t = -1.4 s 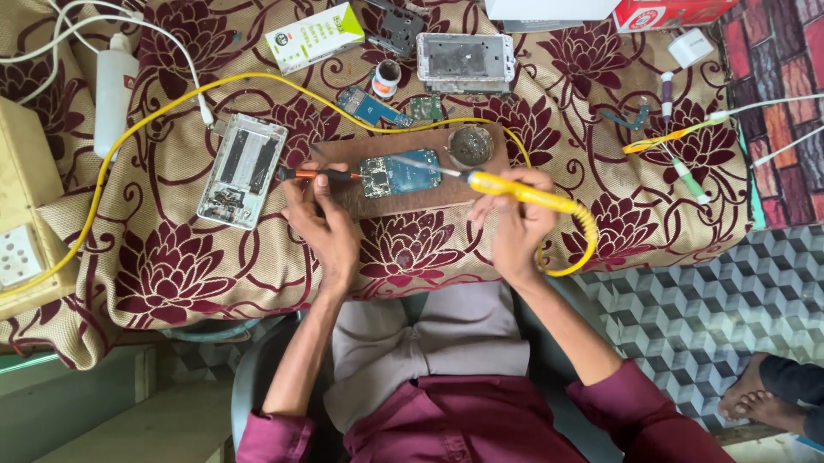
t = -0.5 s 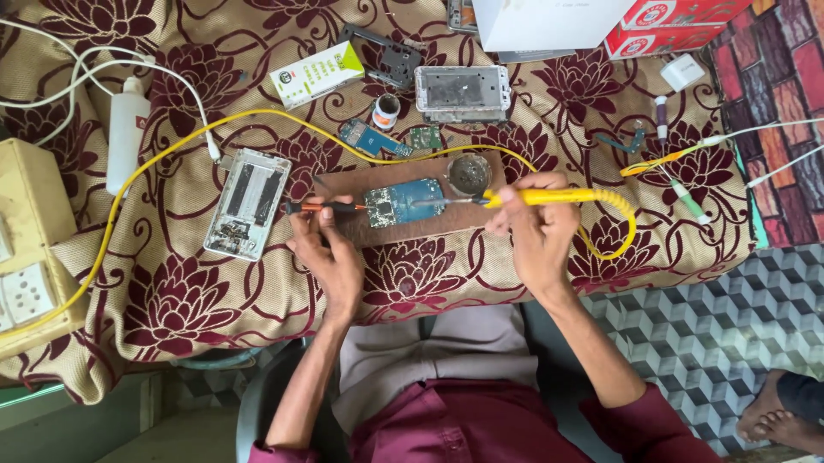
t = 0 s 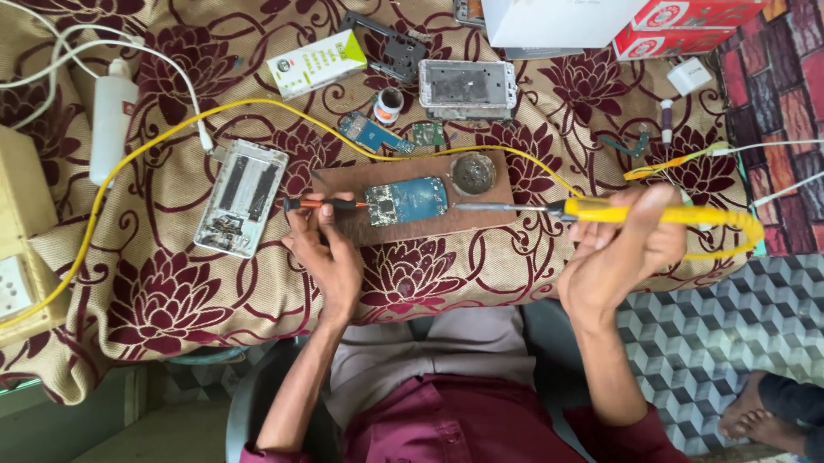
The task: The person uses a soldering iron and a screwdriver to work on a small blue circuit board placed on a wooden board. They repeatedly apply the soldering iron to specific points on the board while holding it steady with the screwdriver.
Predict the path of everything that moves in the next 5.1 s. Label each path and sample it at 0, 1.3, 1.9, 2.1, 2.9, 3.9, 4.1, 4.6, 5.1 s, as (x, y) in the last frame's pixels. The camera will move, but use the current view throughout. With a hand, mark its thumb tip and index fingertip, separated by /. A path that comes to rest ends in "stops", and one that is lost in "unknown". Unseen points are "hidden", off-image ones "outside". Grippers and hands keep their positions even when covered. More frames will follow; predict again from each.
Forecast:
yellow soldering iron: (599, 211) (566, 213) (529, 168) (494, 187) (483, 205) (458, 167) (465, 165) (488, 193) (521, 212)
right hand: (660, 197)/(619, 213) (551, 194)/(538, 167) (579, 163)/(572, 156) (534, 184)/(530, 175) (513, 208)/(512, 203) (470, 153)/(479, 155) (474, 152)/(479, 153) (508, 184)/(502, 191) (557, 205)/(531, 200)

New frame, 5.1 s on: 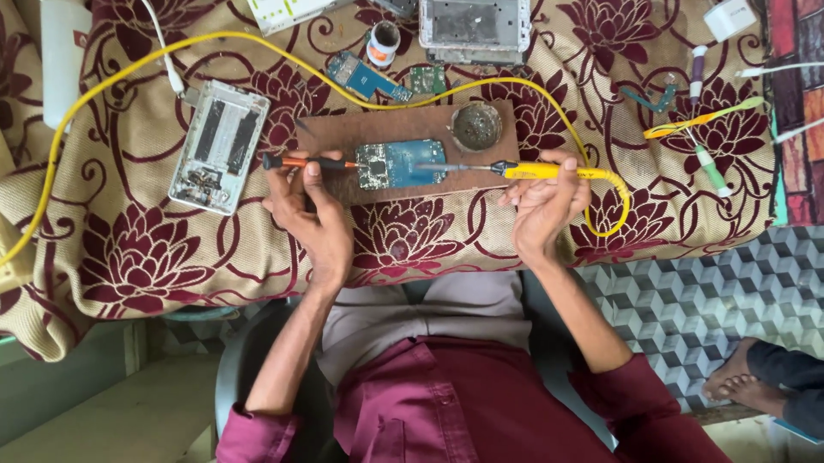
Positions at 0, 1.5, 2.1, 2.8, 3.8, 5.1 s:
yellow soldering iron: (530, 171) (548, 191) (557, 188) (556, 185) (552, 184) (538, 171)
right hand: (571, 164)/(543, 158) (594, 189)/(569, 183) (608, 189)/(584, 182) (605, 184)/(579, 177) (598, 180)/(576, 176) (574, 156)/(566, 156)

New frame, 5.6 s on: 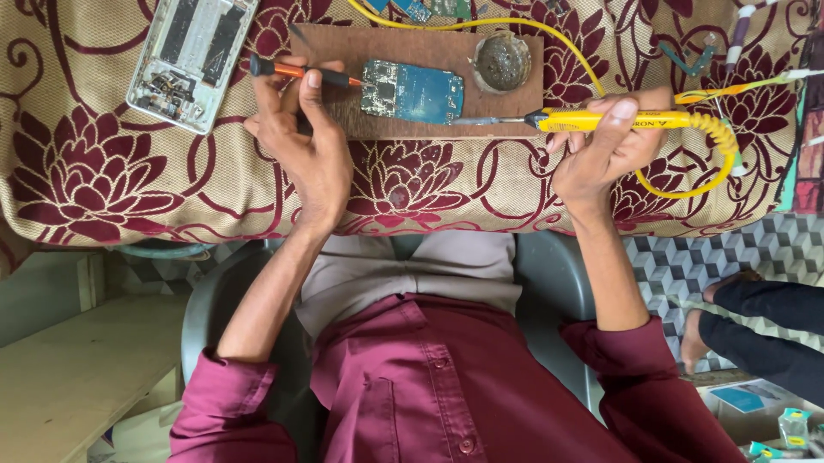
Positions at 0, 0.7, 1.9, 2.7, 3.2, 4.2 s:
yellow soldering iron: (575, 121) (546, 84) (549, 89) (559, 93) (562, 85) (616, 89)
left hand: (310, 74)/(299, 57) (310, 72)/(295, 55) (313, 71)/(295, 56) (310, 69)/(283, 43) (309, 71)/(286, 47) (309, 66)/(302, 66)
right hand: (624, 107)/(607, 110) (561, 42)/(583, 72) (557, 84)/(565, 86) (558, 56)/(578, 97) (564, 52)/(575, 88) (653, 64)/(626, 82)

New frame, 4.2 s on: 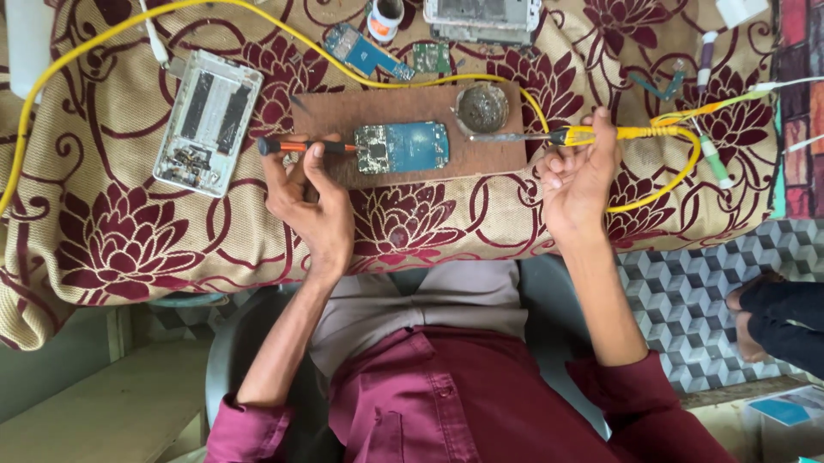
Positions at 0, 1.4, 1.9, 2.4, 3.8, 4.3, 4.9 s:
yellow soldering iron: (582, 135) (494, 223) (495, 223) (508, 217) (511, 218) (535, 205) (524, 211)
right hand: (609, 113)/(590, 128) (500, 232)/(512, 217) (501, 228)/(511, 215) (517, 220)/(524, 208) (515, 219)/(526, 211) (549, 206)/(550, 194) (531, 210)/(537, 202)

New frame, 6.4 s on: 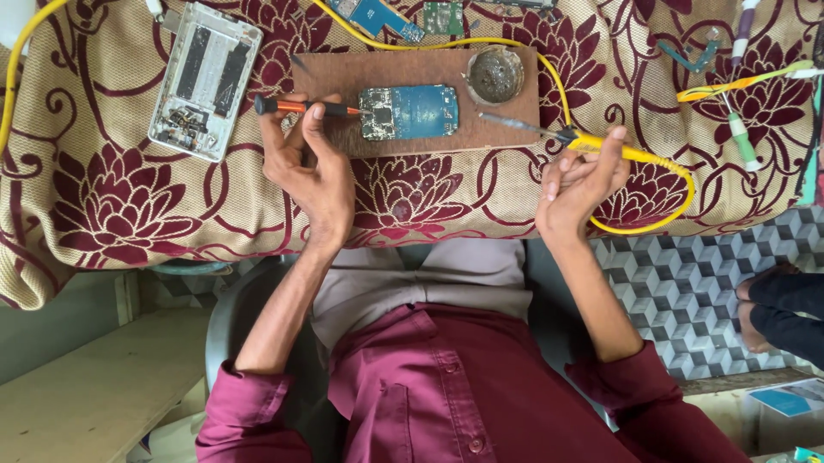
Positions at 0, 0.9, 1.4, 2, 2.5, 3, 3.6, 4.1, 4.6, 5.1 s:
yellow soldering iron: (592, 143) (551, 180) (551, 184) (544, 191) (546, 189) (547, 199) (551, 188) (552, 191) (549, 187) (546, 188)
right hand: (626, 134)/(593, 143) (567, 184)/(569, 176) (564, 185)/(569, 179) (556, 194)/(569, 187) (556, 195)/(568, 188) (556, 204)/(573, 197) (562, 188)/(573, 181) (561, 195)/(573, 186) (557, 187)/(568, 182) (554, 195)/(564, 186)

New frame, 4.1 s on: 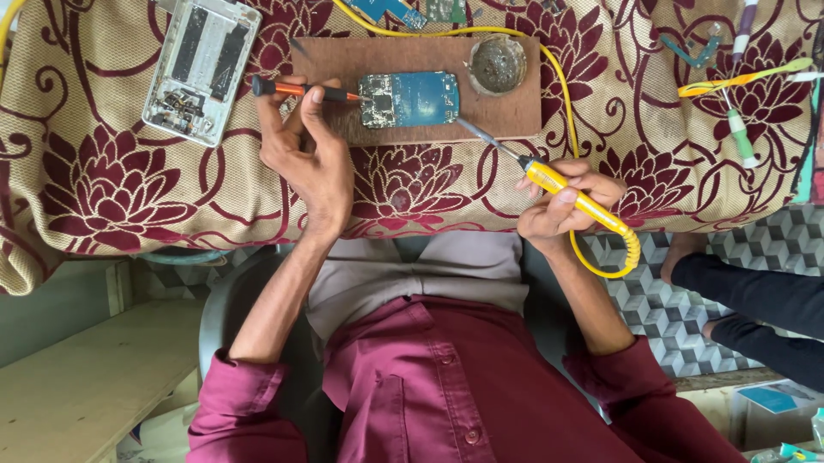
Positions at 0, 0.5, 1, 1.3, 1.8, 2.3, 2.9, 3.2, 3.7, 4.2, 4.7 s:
yellow soldering iron: (554, 181) (550, 177) (547, 179) (549, 177) (551, 172) (562, 163) (563, 155) (568, 145) (586, 132) (551, 175) (553, 169)
right hand: (563, 185)/(574, 177) (559, 177)/(569, 173) (556, 185)/(565, 177) (558, 186)/(568, 173) (568, 179)/(570, 166) (583, 163)/(580, 155) (586, 157)/(580, 147) (595, 141)/(582, 137) (621, 126)/(599, 117) (564, 192)/(573, 169) (575, 178)/(577, 160)

